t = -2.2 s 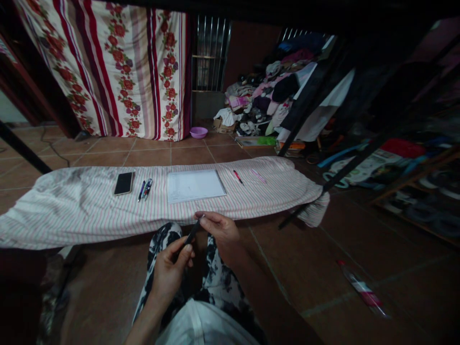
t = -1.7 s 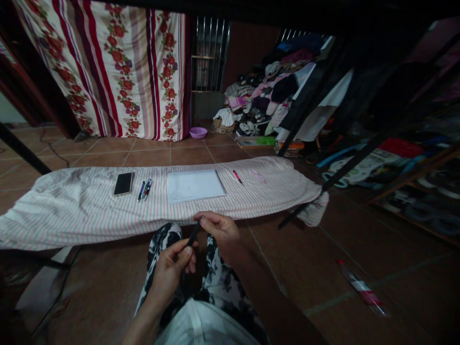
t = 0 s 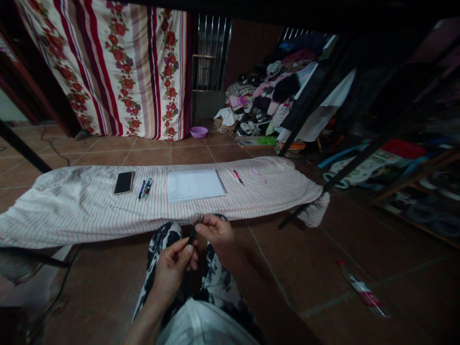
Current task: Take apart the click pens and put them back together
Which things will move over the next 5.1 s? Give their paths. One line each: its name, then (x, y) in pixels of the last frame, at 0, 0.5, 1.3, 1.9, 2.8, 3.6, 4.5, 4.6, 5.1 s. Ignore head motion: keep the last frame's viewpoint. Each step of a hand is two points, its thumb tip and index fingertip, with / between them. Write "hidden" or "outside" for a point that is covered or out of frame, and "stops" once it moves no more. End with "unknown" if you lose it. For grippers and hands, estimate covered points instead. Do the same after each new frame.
black click pen: (193, 236) (194, 235) (193, 233) (182, 225) (188, 214) (196, 207) (196, 207) (199, 207) (213, 194)
left hand: (196, 245)/(199, 243) (196, 245)/(201, 247) (196, 243)/(200, 247) (184, 226)/(190, 219) (191, 219)/(195, 216) (200, 212)/(203, 207) (197, 210)/(199, 204) (198, 209)/(200, 204) (216, 198)/(217, 195)
right hand: (195, 225)/(195, 226) (195, 230)/(192, 231) (194, 227)/(190, 227) (190, 262)/(194, 217) (191, 245)/(202, 210) unknown

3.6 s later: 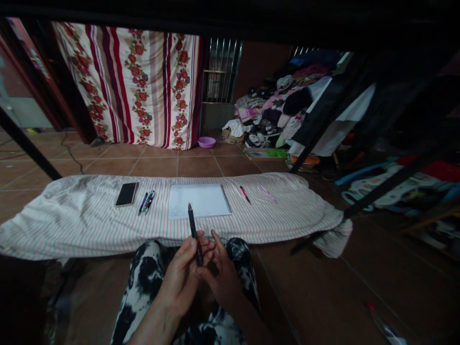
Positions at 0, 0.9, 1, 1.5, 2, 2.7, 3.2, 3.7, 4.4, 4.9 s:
black click pen: (194, 234) (196, 229) (199, 229) (214, 212) (213, 204) (212, 195) (211, 196) (209, 198) (214, 194) (222, 193)
left hand: (198, 241)/(202, 235) (197, 234)/(199, 228) (197, 233)/(200, 228) (218, 222)/(220, 218) (209, 220)/(213, 219) (200, 215)/(202, 212) stops

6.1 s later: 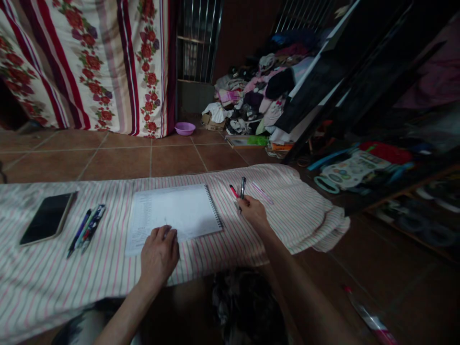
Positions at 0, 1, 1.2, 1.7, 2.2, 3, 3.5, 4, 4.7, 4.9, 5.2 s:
black and white click pen: (94, 227) (94, 227) (94, 227) (94, 227) (94, 227) (94, 227) (94, 227) (93, 214) (123, 215) (134, 212) (144, 208)
left hand: (175, 239)/(177, 232) (174, 239)/(177, 232) (174, 240)/(178, 232) (173, 241)/(178, 234) (145, 237)/(149, 233) (112, 224)/(111, 226) (110, 223)/(110, 225) (104, 225)/(104, 218) (130, 214)/(129, 209) (138, 211)/(137, 207) (147, 208)/(146, 204)
right hand: (240, 200)/(239, 205) (242, 198)/(242, 199) (241, 198)/(241, 200) (213, 196)/(212, 194) (177, 213)/(173, 211) (177, 213)/(172, 211) (179, 211)/(174, 209) (178, 211)/(172, 209) (178, 211)/(172, 209) (175, 211)/(170, 211) (173, 213)/(168, 213)

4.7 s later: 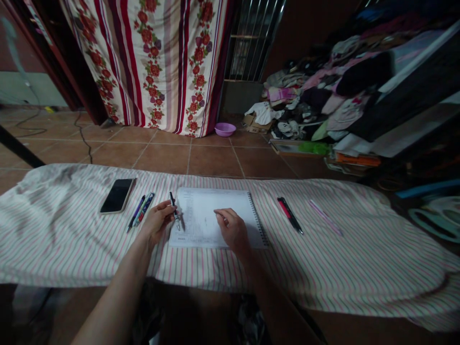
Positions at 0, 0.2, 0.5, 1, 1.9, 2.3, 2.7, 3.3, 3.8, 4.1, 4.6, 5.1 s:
black and white click pen: (175, 211) (185, 210) (196, 209) (210, 211) (208, 215) (208, 220) (208, 213) (205, 209) (200, 209) (207, 216) (220, 220) (222, 218)
left hand: (177, 209)/(175, 204) (184, 208)/(183, 203) (192, 207)/(191, 203) (206, 209)/(201, 205) (206, 221)/(203, 220) (202, 223)/(206, 220) (200, 217)/(201, 211) (211, 217)/(208, 214) (202, 211)/(202, 210) (207, 217)/(209, 218) (216, 225)/(215, 230) (215, 225)/(215, 229)
right hand: (220, 216)/(213, 212) (217, 216)/(211, 215) (216, 217)/(209, 216) (210, 223)/(208, 220) (210, 226)/(207, 230) (217, 212)/(214, 216) (219, 211)/(217, 214) (220, 213)/(217, 215) (213, 218)/(211, 221) (218, 214)/(213, 214) (221, 213)/(215, 212) (222, 212)/(216, 211)

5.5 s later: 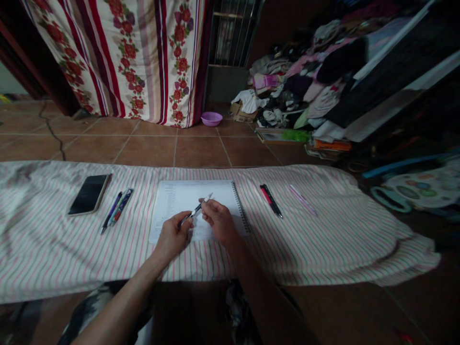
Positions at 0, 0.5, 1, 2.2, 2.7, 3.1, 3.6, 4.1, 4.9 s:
black and white click pen: (197, 209) (197, 209) (199, 209) (198, 210) (199, 210) (179, 206) (172, 202) (176, 203) (181, 205)
left hand: (194, 219)/(195, 215) (193, 218)/(195, 218) (194, 220)/(194, 219) (191, 219)/(193, 220) (196, 220)/(197, 224) (181, 208)/(184, 207) (181, 206)/(178, 205) (185, 209)/(184, 208) (172, 210)/(173, 203)
right hand: (203, 203)/(200, 202) (199, 206)/(196, 207) (206, 202)/(202, 200) (208, 200)/(202, 201) (210, 198)/(201, 201) (201, 204)/(196, 206) (196, 206)/(191, 213) (197, 208)/(194, 209) (198, 209)/(196, 202)

